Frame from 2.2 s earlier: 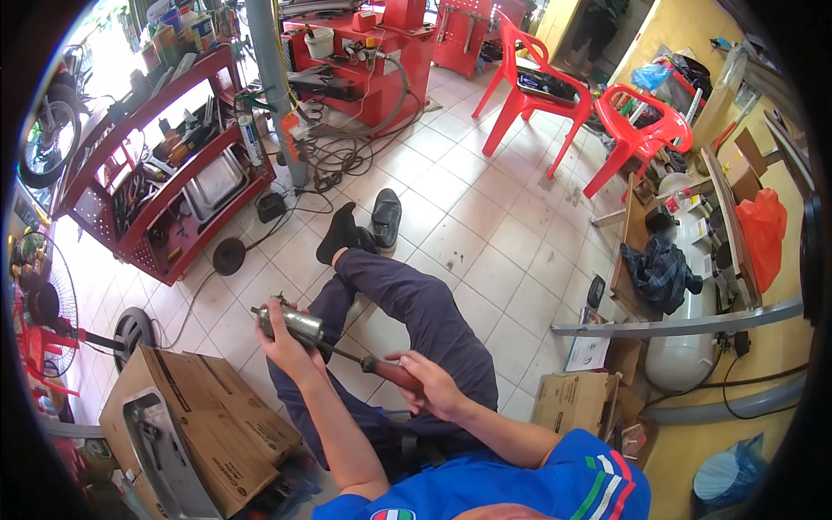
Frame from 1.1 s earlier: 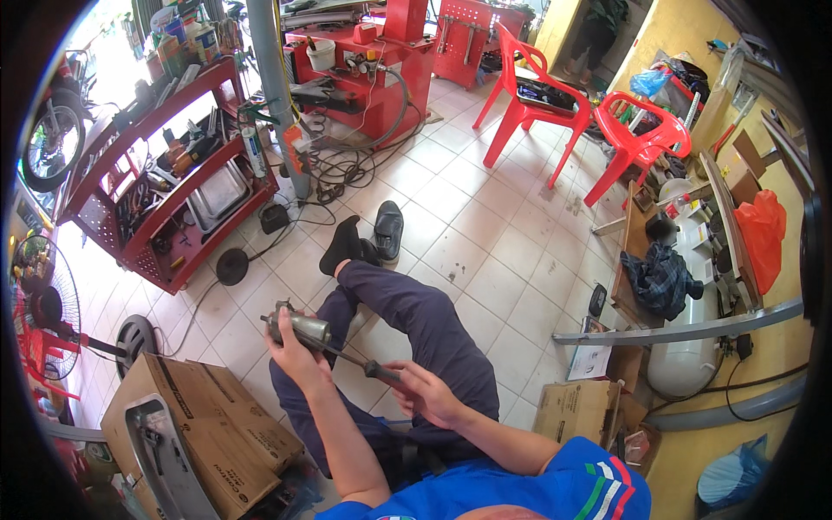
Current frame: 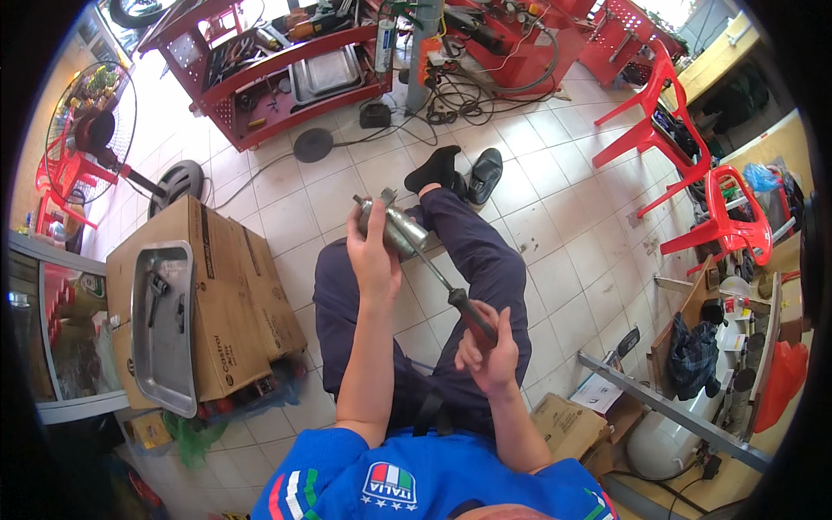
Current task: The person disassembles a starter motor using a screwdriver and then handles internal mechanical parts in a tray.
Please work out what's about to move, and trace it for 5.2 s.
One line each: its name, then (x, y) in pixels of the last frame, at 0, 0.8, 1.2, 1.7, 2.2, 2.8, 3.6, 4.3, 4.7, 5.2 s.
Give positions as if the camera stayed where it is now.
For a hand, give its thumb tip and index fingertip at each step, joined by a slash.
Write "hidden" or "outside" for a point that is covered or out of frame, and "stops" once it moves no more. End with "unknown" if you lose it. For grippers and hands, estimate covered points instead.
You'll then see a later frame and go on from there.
right hand: (501, 314)/(467, 305) (516, 307)/(485, 295) (510, 308)/(482, 299) (514, 301)/(486, 289) (506, 309)/(484, 291) (506, 308)/(486, 291) (508, 306)/(483, 293) (511, 304)/(483, 290) (500, 308)/(482, 290) (496, 309)/(475, 293)

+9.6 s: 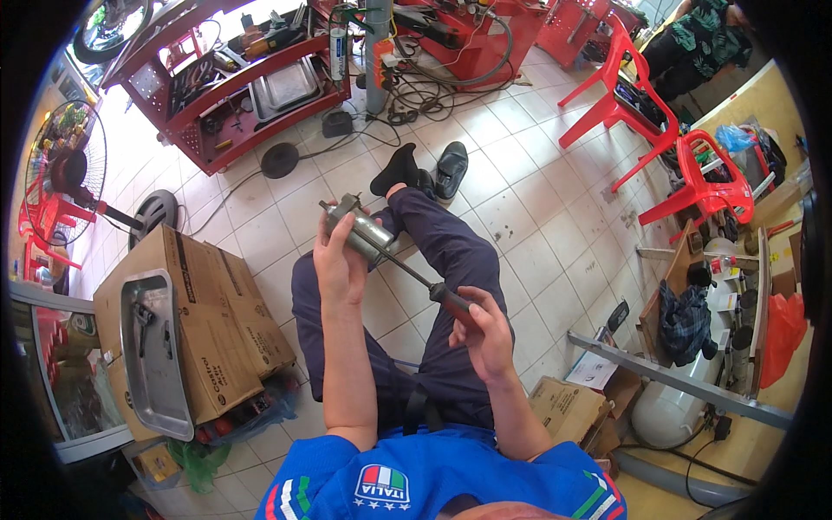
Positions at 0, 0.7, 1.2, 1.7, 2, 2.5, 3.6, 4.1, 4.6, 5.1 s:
metal cylindrical starter motor: (360, 229) (364, 230) (361, 230) (363, 229) (361, 232) (369, 284) (298, 372) (295, 378) (274, 342) (304, 284)
long screwdriver with red and black handle: (433, 289) (441, 288) (441, 288) (448, 287) (467, 281) (383, 245) (157, 363) (150, 367) (326, 279) (381, 320)
left hand: (347, 217)/(341, 203) (356, 219)/(345, 200) (354, 219)/(341, 200) (352, 218)/(350, 200) (349, 218)/(344, 202) (364, 271)/(359, 251) (255, 362)/(282, 344) (254, 377)/(290, 355) (226, 344)/(264, 315) (255, 269)/(306, 253)
right hand: (479, 301)/(460, 291) (484, 299)/(460, 298) (469, 313)/(463, 296) (477, 313)/(469, 297) (484, 316)/(463, 304) (370, 288)/(381, 273) (175, 373)/(188, 352) (166, 373)/(173, 350) (334, 314)/(334, 291) (397, 341)/(396, 326)

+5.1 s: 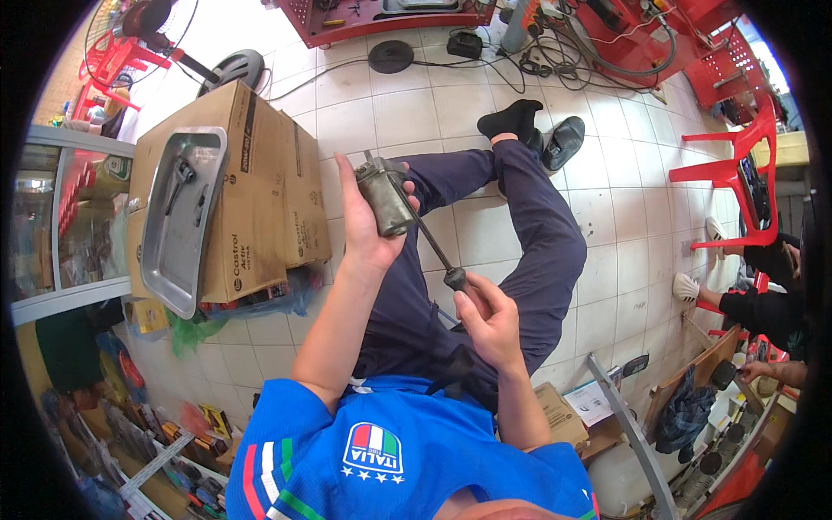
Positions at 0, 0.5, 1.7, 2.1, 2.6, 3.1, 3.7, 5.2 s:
metal cylindrical starter motor: (383, 195) (394, 200) (438, 197) (437, 201) (421, 190) (428, 183) (434, 174) (428, 176)
long screwdriver with red and black handle: (449, 268) (455, 272) (470, 280) (463, 280) (457, 276) (461, 271) stops
left hand: (333, 159)/(398, 163) (344, 159)/(413, 168) (407, 150)/(441, 157) (398, 157)/(437, 158) (372, 142)/(420, 146) (385, 138)/(427, 142) (394, 130)/(432, 135) (445, 153)/(430, 138)
right hand: (456, 298)/(459, 279) (462, 300)/(468, 281) (465, 322)/(474, 292) (454, 329)/(461, 293) (461, 325)/(470, 288) (458, 323)/(463, 299) (469, 304)/(475, 283) (460, 314)/(466, 285)

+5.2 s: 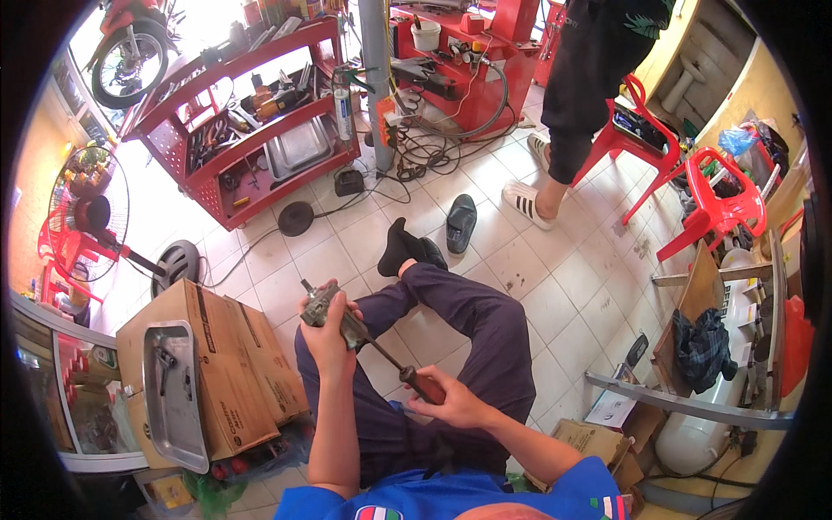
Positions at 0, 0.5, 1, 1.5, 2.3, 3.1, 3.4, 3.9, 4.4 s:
right hand: (412, 405)/(409, 382) (410, 407)/(409, 384) (408, 418)/(406, 390) (414, 425)/(404, 392) (416, 426)/(404, 388) (410, 424)/(405, 397) (406, 411)/(408, 385) (410, 424)/(402, 390) (413, 422)/(401, 386)

